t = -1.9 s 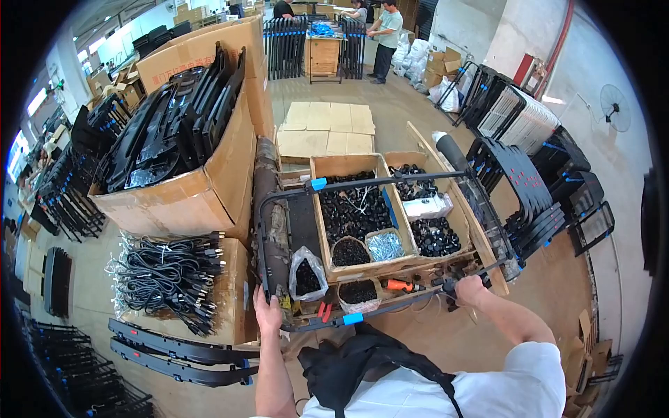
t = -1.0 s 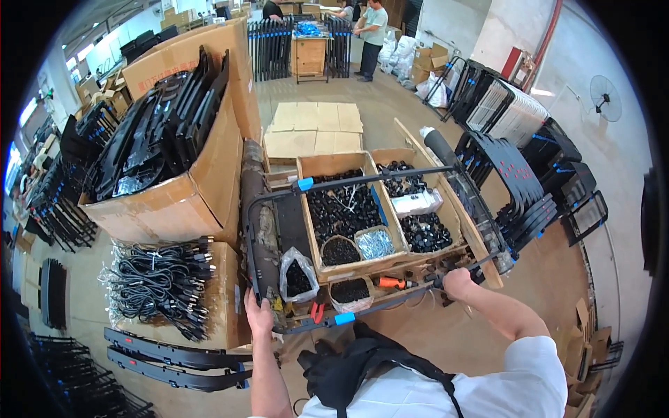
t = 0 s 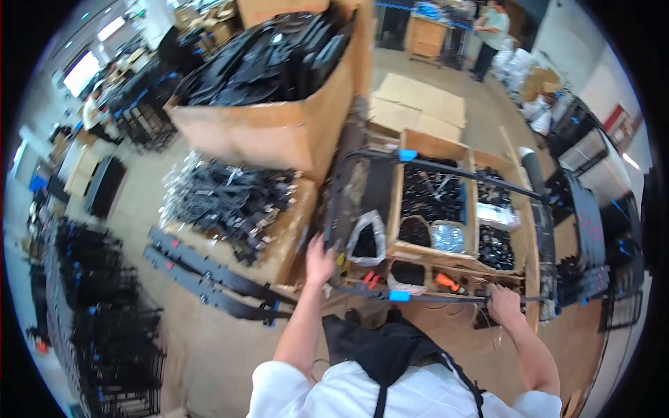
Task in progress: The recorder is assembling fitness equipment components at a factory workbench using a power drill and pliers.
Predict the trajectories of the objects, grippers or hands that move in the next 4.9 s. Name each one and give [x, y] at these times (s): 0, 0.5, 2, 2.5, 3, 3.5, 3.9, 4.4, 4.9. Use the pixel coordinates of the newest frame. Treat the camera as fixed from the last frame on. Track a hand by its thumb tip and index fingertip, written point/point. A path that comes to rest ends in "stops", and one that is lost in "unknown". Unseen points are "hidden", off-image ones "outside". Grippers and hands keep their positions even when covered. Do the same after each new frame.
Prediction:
black power cord: hidden hidden [412, 280] [445, 263] [475, 257] [481, 252] [473, 263] [470, 288] [420, 317]
left hand: [331, 251]/[323, 233] [320, 241]/[310, 228] [421, 253]/[418, 265] [448, 275]/[443, 288] [424, 321]/[417, 314] [418, 200]/[417, 180] [434, 240]/[440, 234] [437, 251]/[446, 252] [403, 293]/[410, 292]
right hand: [492, 302]/[493, 295] [488, 304]/[489, 297] [466, 210]/[441, 209] [495, 203]/[492, 204] [512, 199]/[507, 205] [489, 258]/[487, 279] [489, 274]/[489, 294] [478, 292]/[482, 309] [430, 322]/[439, 336]

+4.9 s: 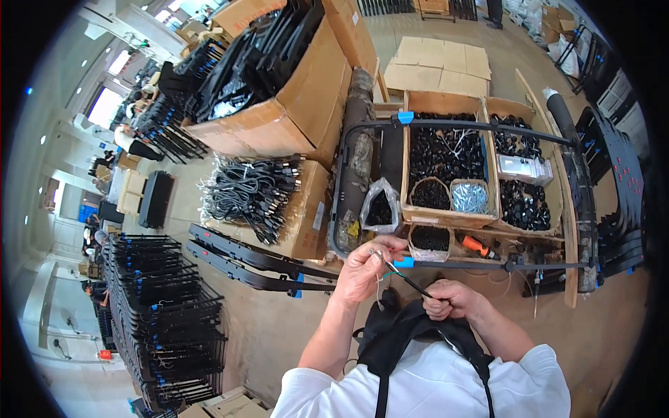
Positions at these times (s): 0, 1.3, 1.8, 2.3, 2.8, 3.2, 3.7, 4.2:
black power cord: [412, 284] [367, 285] [367, 284] [364, 281] [363, 281] [362, 284] [363, 283] [364, 266]
left hand: [379, 258]/[392, 258] [359, 268]/[368, 265] [363, 266]/[372, 267] [363, 263]/[369, 266] [360, 264]/[366, 266] [360, 268]/[365, 270] [363, 264]/[363, 271] [345, 289]/[349, 286]
right hand: [432, 290]/[443, 306] [369, 291]/[367, 302] [371, 290]/[368, 301] [368, 286]/[364, 297] [366, 284]/[362, 295] [365, 285]/[362, 296] [367, 286]/[362, 296] [363, 269]/[356, 277]

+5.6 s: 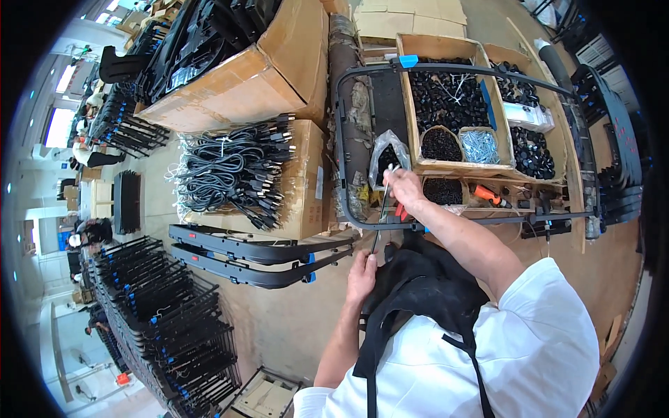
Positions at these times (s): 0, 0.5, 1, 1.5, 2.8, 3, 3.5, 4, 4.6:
black power cord: [380, 217] [372, 197] [364, 205] [369, 207] [378, 201] [379, 200] [382, 213] [381, 216] [385, 196]
left hand: [371, 256]/[375, 256] [373, 238]/[380, 240] [373, 236]/[379, 237] [377, 235]/[383, 236] [380, 233]/[384, 236] [381, 231]/[384, 235] [381, 227]/[382, 231] [380, 227]/[383, 232] [375, 240]/[376, 237]
right hand: [384, 172]/[385, 185] [371, 143]/[371, 142] [351, 181]/[357, 188] [355, 177]/[358, 185] [387, 176]/[389, 169] [397, 172]/[399, 167] [410, 246]/[404, 247] [388, 230]/[383, 230] [372, 246]/[372, 239]

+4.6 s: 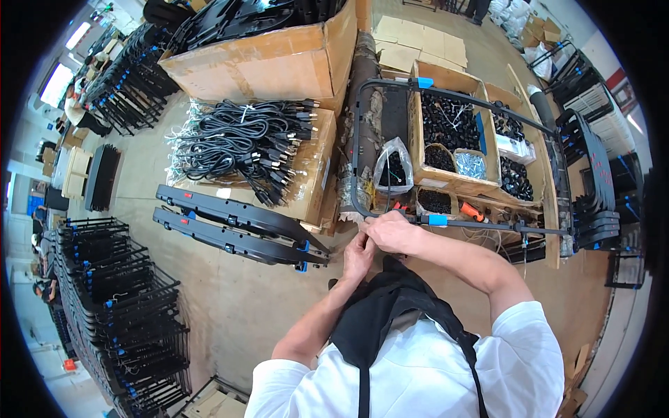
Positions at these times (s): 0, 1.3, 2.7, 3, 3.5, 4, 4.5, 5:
black power cord: [389, 193] [389, 185] [377, 224] [382, 221] [376, 210] [367, 202] [376, 236] [376, 236]
red-handled pliers: [400, 206] [400, 206] [401, 242] [398, 252] [396, 250] [394, 253] [390, 252] [380, 250]
left hand: [373, 236]/[373, 234] [374, 237]/[378, 241] [376, 239]/[382, 243] [378, 234]/[384, 238] [375, 233]/[381, 236] [367, 232]/[371, 233] [385, 201]/[372, 200] [387, 194]/[376, 197]
right hand: [372, 239]/[371, 233] [376, 237]/[376, 232] [392, 249]/[391, 256] [395, 268]/[403, 248] [397, 273]/[400, 242] [388, 276]/[395, 238] [381, 269]/[387, 240] [374, 264]/[386, 236]

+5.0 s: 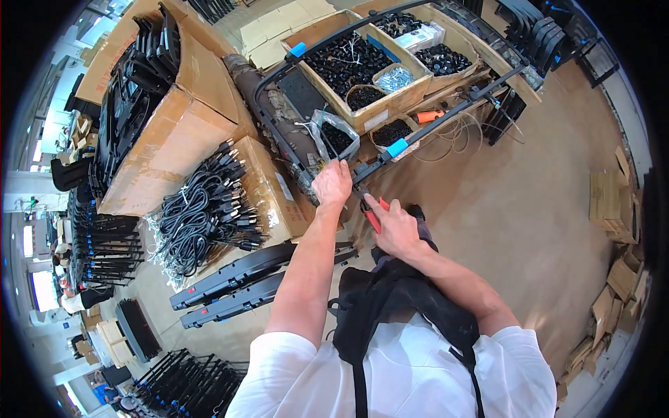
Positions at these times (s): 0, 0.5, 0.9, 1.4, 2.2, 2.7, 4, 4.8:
red-handled pliers: [372, 211] [383, 201] [394, 185] [368, 181] hidden hidden hidden [382, 168]
black vented plastic cover: hidden hidden hidden hidden [126, 104] [121, 102] [304, 129] [292, 126]
left hand: [344, 161]/[339, 171] [346, 161]/[341, 170] [349, 160]/[344, 171] [336, 175]/[329, 184] [148, 113]/[126, 116] [136, 97]/[111, 123] [327, 218]/[331, 210] [393, 131]/[396, 127]
right hand: [381, 227]/[370, 196] [393, 222]/[381, 195] [395, 201]/[399, 196] [370, 185]/[364, 193] [444, 162]/[442, 165] [456, 169]/[451, 156] [316, 134]/[319, 124] [466, 126]/[459, 131]

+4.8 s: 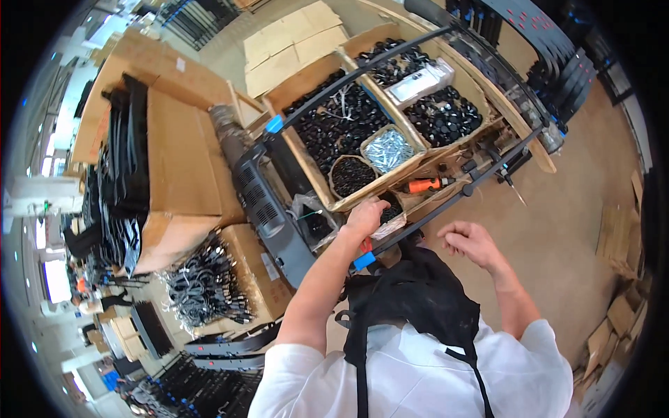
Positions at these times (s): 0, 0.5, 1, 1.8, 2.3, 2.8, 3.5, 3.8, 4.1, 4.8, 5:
black vented plastic cover: [270, 217] [270, 217] [270, 217] [270, 217] [270, 217] [270, 217] [270, 217] [270, 217] [270, 217] [284, 218] [283, 219]
orange power drill: [425, 185] [425, 185] [429, 188] [467, 213] [481, 192] [406, 212] [351, 221] [319, 228] [296, 228] [243, 215] [242, 215]
left hand: [381, 211]/[386, 204] [379, 229]/[385, 219] [386, 213]/[389, 217] [384, 202]/[394, 204] [369, 194]/[382, 195] [341, 222]/[355, 217] [328, 224]/[337, 217] [308, 229]/[316, 222] [297, 229]/[304, 221] [287, 260]/[286, 257] [297, 254]/[284, 253]
right hand: [448, 237]/[441, 237] [447, 240]/[443, 241] [418, 192]/[416, 196] [454, 213]/[453, 209] [455, 207]/[458, 178] [394, 228]/[383, 201] [351, 233]/[339, 206] [324, 239]/[312, 213] [302, 241]/[289, 216] [249, 229]/[237, 208] [249, 229]/[237, 209]

